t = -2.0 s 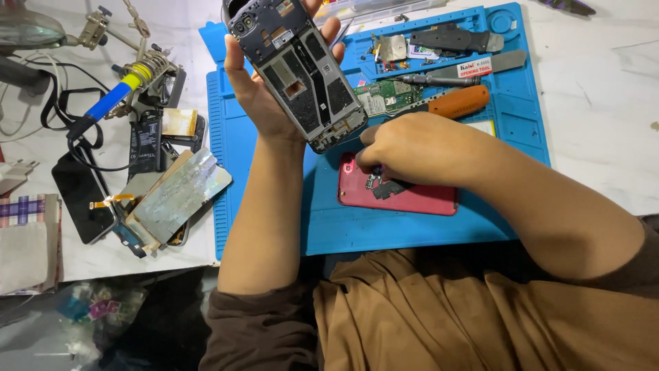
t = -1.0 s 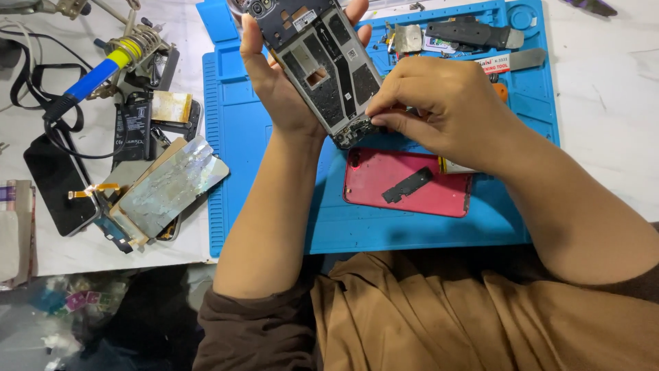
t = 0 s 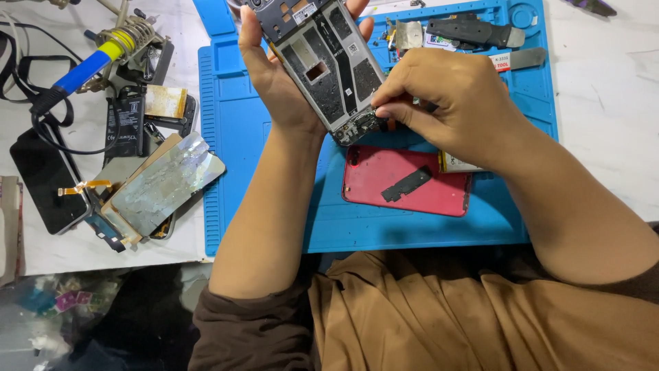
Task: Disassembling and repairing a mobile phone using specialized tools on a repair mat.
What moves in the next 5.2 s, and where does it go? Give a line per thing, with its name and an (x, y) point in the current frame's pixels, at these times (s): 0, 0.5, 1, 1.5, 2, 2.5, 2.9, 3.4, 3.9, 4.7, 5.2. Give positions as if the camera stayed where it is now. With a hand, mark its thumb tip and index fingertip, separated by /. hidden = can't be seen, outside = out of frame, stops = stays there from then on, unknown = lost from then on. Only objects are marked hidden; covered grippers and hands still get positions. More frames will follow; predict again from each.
opened phone chassis: (321, 54) (316, 51) (320, 52) (341, 60) (339, 60) (329, 56) (328, 56) (329, 55) (330, 55) (322, 52) (318, 51)
small charging circuit board: (358, 127) (355, 125) (356, 128) (357, 140) (358, 136) (351, 129) (349, 133) (347, 131) (346, 132) (349, 126) (347, 126)
left hand: (248, 16)/outside (237, 17)/outside (249, 18)/outside (281, 14)/outside (283, 12)/(365, 1) (265, 14)/outside (265, 12)/outside (266, 12)/outside (267, 11)/outside (258, 12)/outside (248, 10)/outside
right hand: (375, 108)/(373, 105) (374, 127)/(379, 130) (381, 107)/(380, 119) (372, 116)/(362, 132) (367, 114)/(354, 120) (355, 150)/(367, 129) (367, 129)/(360, 134) (360, 124)/(355, 131) (375, 113)/(354, 136) (350, 131)/(358, 112) (352, 130)/(368, 120)

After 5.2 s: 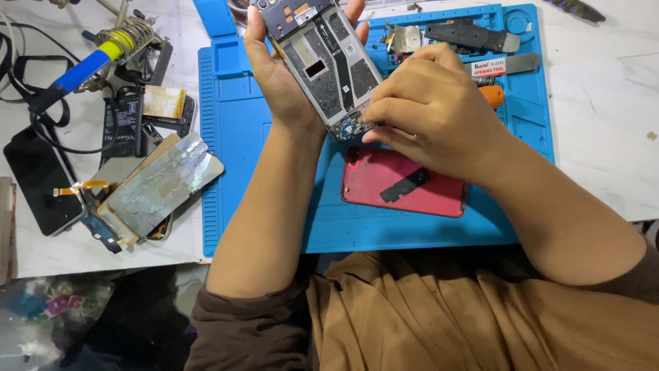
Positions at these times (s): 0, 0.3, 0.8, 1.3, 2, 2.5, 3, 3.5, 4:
opened phone chassis: (321, 54) (320, 53) (322, 54) (328, 56) (324, 57) (324, 54) (331, 58) outside outside
small charging circuit board: (351, 128) (349, 127) (349, 128) (348, 131) (348, 124) (348, 124) (357, 137) (400, 60) (413, 61)
left hand: (253, 13)/outside (254, 13)/outside (256, 15)/outside (263, 11)/(327, 2) (259, 23)/outside (256, 9)/outside (262, 20)/outside (385, 40)/(390, 19) (405, 59)/(393, 49)
right hand: (356, 132)/(371, 122) (359, 123)/(371, 117) (377, 103)/(368, 123) (362, 128)/(361, 136) (365, 113)/(361, 128) (423, 47)/(421, 23) (368, 121)/(356, 68) (409, 44)/outside (429, 42)/outside

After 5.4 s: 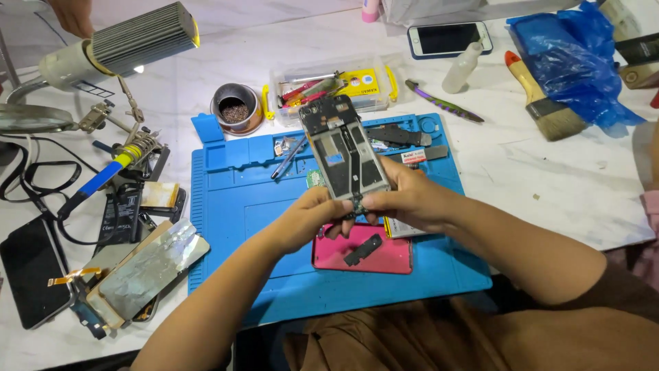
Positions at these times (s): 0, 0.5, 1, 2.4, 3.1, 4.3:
opened phone chassis: (345, 153) (348, 168) (354, 170) (345, 167) (349, 170) (349, 163)
small charging circuit board: (356, 206) (355, 214) hidden (356, 219) hidden (347, 217)
left hand: (353, 205)/(353, 235) (347, 205)/(349, 231) (351, 224)/(340, 233) (341, 206)/(332, 235) (344, 215)/(337, 232) (335, 209)/(333, 228)
right hand: (360, 201)/(348, 172) (364, 201)/(353, 189) (361, 220)/(354, 209) (368, 232)/(357, 195) (359, 235)/(351, 209) (370, 226)/(358, 190)

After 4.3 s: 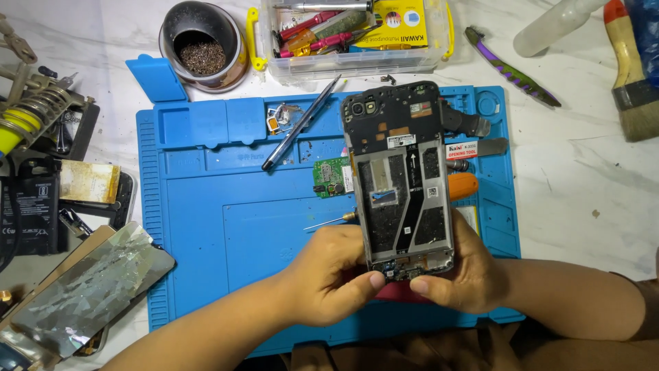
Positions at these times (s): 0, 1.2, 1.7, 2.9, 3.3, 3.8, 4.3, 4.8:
opened phone chassis: (397, 180) (402, 195) (388, 160) (298, 105) (297, 108) (314, 115) (324, 119) (313, 119)
small charging circuit board: (389, 270) (399, 287) (398, 247) (353, 189) (353, 192) (356, 203) (357, 208) (347, 206)
silver precision screwdriver: (456, 165) (456, 165) (456, 165) (456, 165) (456, 165) (414, 158) (445, 149) (513, 153)
left hand: (381, 274)/(367, 283) (394, 286)/(376, 297) (384, 240)/(387, 233) (341, 188)/(337, 158) (341, 188)/(338, 157) (338, 195)/(346, 159) (336, 198)/(349, 162) (329, 190)/(340, 157)
right hand: (419, 280)/(403, 220) (412, 292)/(420, 291) (409, 255)/(399, 249) (380, 257)/(386, 262) (399, 206)/(398, 198) (419, 162)/(429, 156) (435, 144)/(449, 142) (518, 169)/(519, 149)

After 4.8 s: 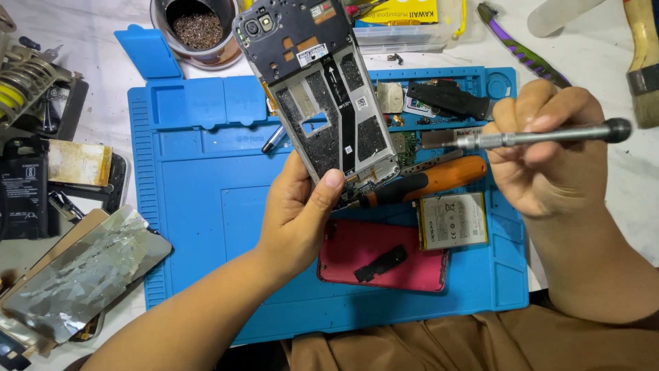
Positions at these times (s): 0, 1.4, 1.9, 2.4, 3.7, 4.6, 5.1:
opened phone chassis: (317, 99) (320, 96) (349, 110) (362, 119) (374, 127) (357, 128) (361, 156)
black plastic speaker cover: (381, 265) (386, 238) (382, 213) (383, 207) (388, 209) (403, 209) (401, 232)
silver precision screwdriver: (535, 137) (419, 231) (426, 218) (421, 210) (421, 218) (522, 225) (606, 262)
left hand: (334, 176)/(345, 141) (333, 172)/(343, 132) (347, 182)/(364, 154) (351, 189)/(377, 170) (379, 212)/(383, 183) (365, 211)/(361, 190) (364, 227)/(354, 193)
right hand: (539, 155)/(539, 134) (410, 245)/(408, 222) (418, 233)/(407, 203) (421, 212)/(404, 188) (424, 195)/(415, 199) (433, 230)/(458, 215) (455, 251)/(477, 250)

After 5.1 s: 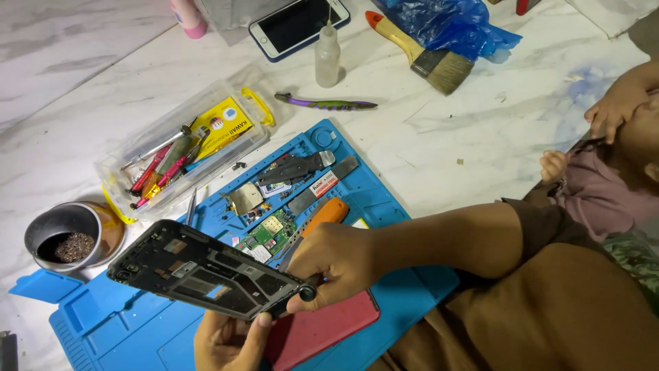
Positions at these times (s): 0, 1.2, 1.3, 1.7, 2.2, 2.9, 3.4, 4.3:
opened phone chassis: (211, 270) (247, 342) (245, 342) (253, 330) (264, 316) (281, 275) (284, 289) (177, 268)
black plastic speaker cover: (282, 303) hidden hidden hidden (314, 349) (304, 340) (299, 340) (233, 290)
silver precision screwdriver: (310, 289) (345, 327) (344, 330) (349, 330) (356, 322) (349, 312) (347, 323) (301, 237)
right hand: (293, 308)/(326, 288) (316, 349)/(338, 322) (315, 354)/(337, 326) (328, 357)/(343, 317) (331, 355)/(348, 323) (312, 347)/(299, 339) (309, 355)/(307, 329) (273, 254)/(290, 245)

